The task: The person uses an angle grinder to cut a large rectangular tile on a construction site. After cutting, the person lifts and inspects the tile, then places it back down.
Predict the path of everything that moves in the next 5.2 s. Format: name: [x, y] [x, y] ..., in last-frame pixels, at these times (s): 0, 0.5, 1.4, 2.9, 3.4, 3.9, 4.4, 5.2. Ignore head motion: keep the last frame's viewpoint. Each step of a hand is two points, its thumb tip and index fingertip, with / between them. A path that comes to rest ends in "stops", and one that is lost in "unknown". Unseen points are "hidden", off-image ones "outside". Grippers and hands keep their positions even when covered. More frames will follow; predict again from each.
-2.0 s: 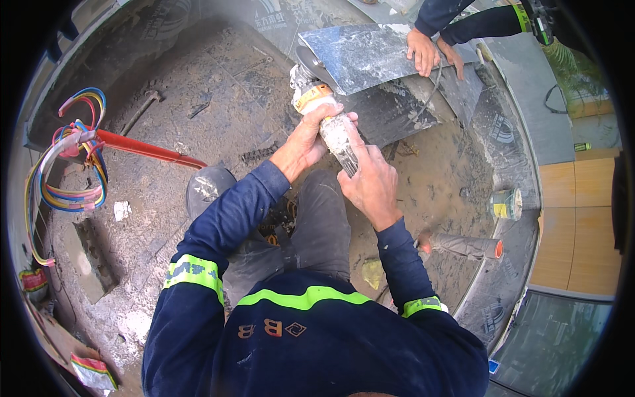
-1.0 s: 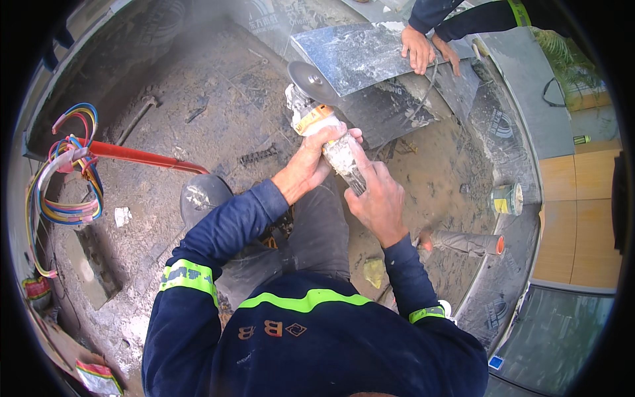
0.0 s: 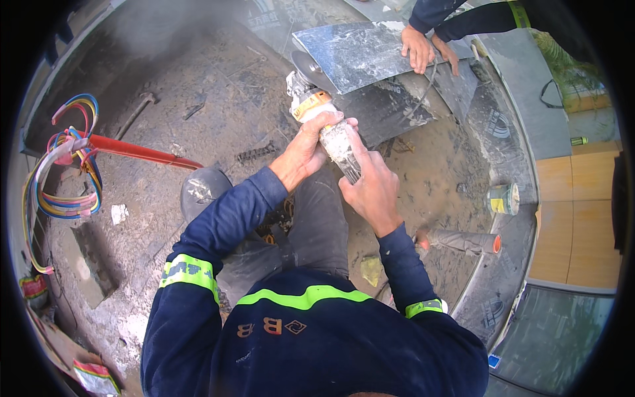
dusty orange angle grinder: [320, 115] [325, 122] [323, 119] [325, 124] [324, 120] [324, 118] [322, 125] [241, 84]
left hand: [338, 114]/[341, 113] [340, 125]/[345, 122] [337, 121]/[342, 118] [341, 127]/[346, 123] [338, 122]/[343, 120] [340, 119]/[344, 119] [337, 127]/[341, 121] [254, 87]/[257, 86]
right hand: [348, 179]/[353, 130] [353, 187]/[357, 140] [351, 183]/[355, 137] [351, 187]/[354, 144] [349, 184]/[354, 140] [350, 184]/[355, 143] [348, 185]/[358, 139] [270, 146]/[285, 100]

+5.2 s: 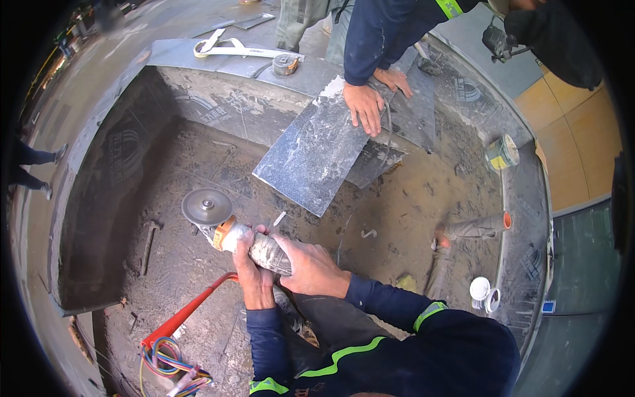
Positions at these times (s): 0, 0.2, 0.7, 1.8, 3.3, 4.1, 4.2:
dusty orange angle grinder: [236, 235] [234, 234] [231, 233] [331, 128] [451, 59] [427, 54] [429, 54]
left hand: [248, 235]/[249, 225] [250, 232]/[251, 223] [252, 231]/[263, 221] [291, 393]/[294, 377] [307, 347]/[298, 337] [373, 27]/[344, 32] outside/[349, 5]
right hand: [285, 275]/[277, 233] [290, 277]/[283, 233] [322, 323]/[318, 259] [410, 166]/[382, 129] [449, 84]/[459, 85] [426, 79]/[432, 81] [429, 79]/[433, 82]

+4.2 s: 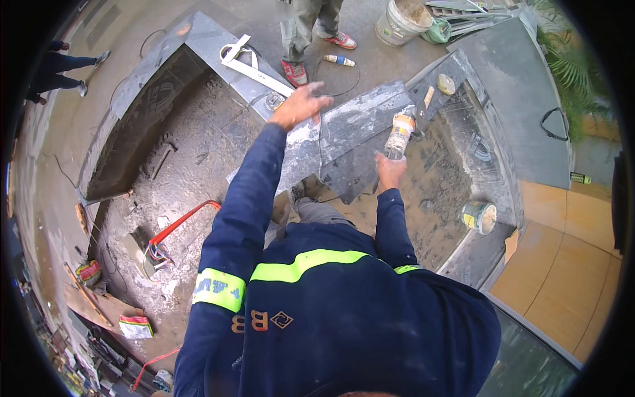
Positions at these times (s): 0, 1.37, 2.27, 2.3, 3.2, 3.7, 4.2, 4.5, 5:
dusty orange angle grinder: [402, 130] [410, 138] [409, 152] [410, 155] [407, 148] [407, 140] [400, 143] [395, 150] [407, 145]
left hand: [330, 102]/[321, 85] [250, 242]/[247, 241] [238, 240]/[240, 240] [237, 240]/[239, 240] [237, 238]/[237, 239] [240, 230]/[241, 231] [239, 246]/[233, 244] [225, 240]/[227, 238] [233, 204]/[235, 204]
right hand: [378, 154]/[388, 154] [387, 156]/[399, 158] [385, 173]/[397, 173] [385, 173]/[397, 173] [383, 168]/[396, 169] [383, 160]/[396, 161] [376, 163]/[392, 167] [372, 169]/[387, 173] [384, 162]/[395, 166]

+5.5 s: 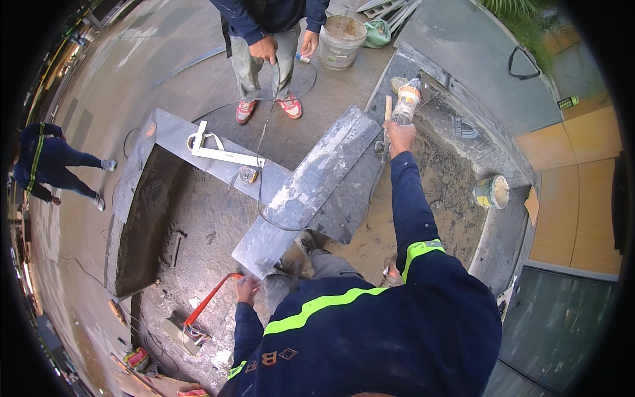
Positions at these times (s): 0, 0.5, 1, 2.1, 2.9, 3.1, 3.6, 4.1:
dusty orange angle grinder: [407, 102] [377, 49] [389, 64] [397, 40] outside stops
long dark gray rectangular tile: [308, 187] [308, 187] [308, 187] [308, 187] [306, 202] [307, 200] [278, 204] [175, 226]
left hand: [251, 275]/[253, 275] [264, 312]/[266, 311] [312, 231]/[311, 233] [364, 262]/[365, 264] [245, 250]/[253, 256] [243, 253]/[251, 260] [204, 255]/[217, 264] [138, 291]/[150, 290]
right hand: [383, 121]/[391, 122] [358, 69]/[360, 65] [368, 75]/[371, 71] [381, 43]/[386, 41] [333, 184]/[339, 190] [335, 174]/[339, 181] [324, 167]/[324, 165] [186, 183]/[191, 192]

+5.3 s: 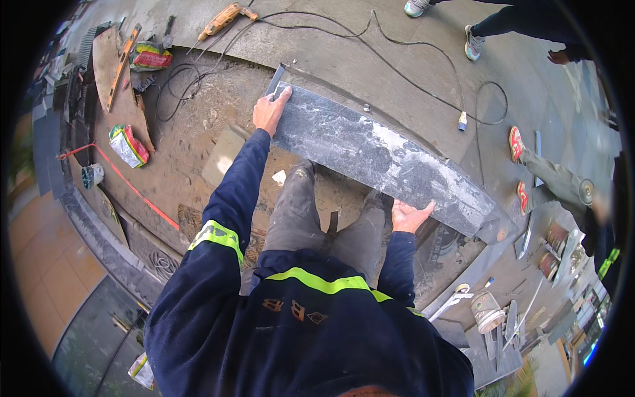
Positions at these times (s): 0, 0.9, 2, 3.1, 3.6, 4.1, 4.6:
long dark gray rectangular tile: [382, 156] [377, 150] [375, 146] [368, 139] stops
left hand: [289, 89]/[279, 98] [286, 81]/[281, 86] [285, 94]/[277, 88] [268, 112]/[260, 106] [283, 117]/[287, 121] [271, 111]/[283, 113] [270, 110]/[283, 113]
right hand: [437, 201]/[416, 189] [425, 202]/[399, 194] [420, 200]/[405, 189] [427, 197]/[410, 186] stops

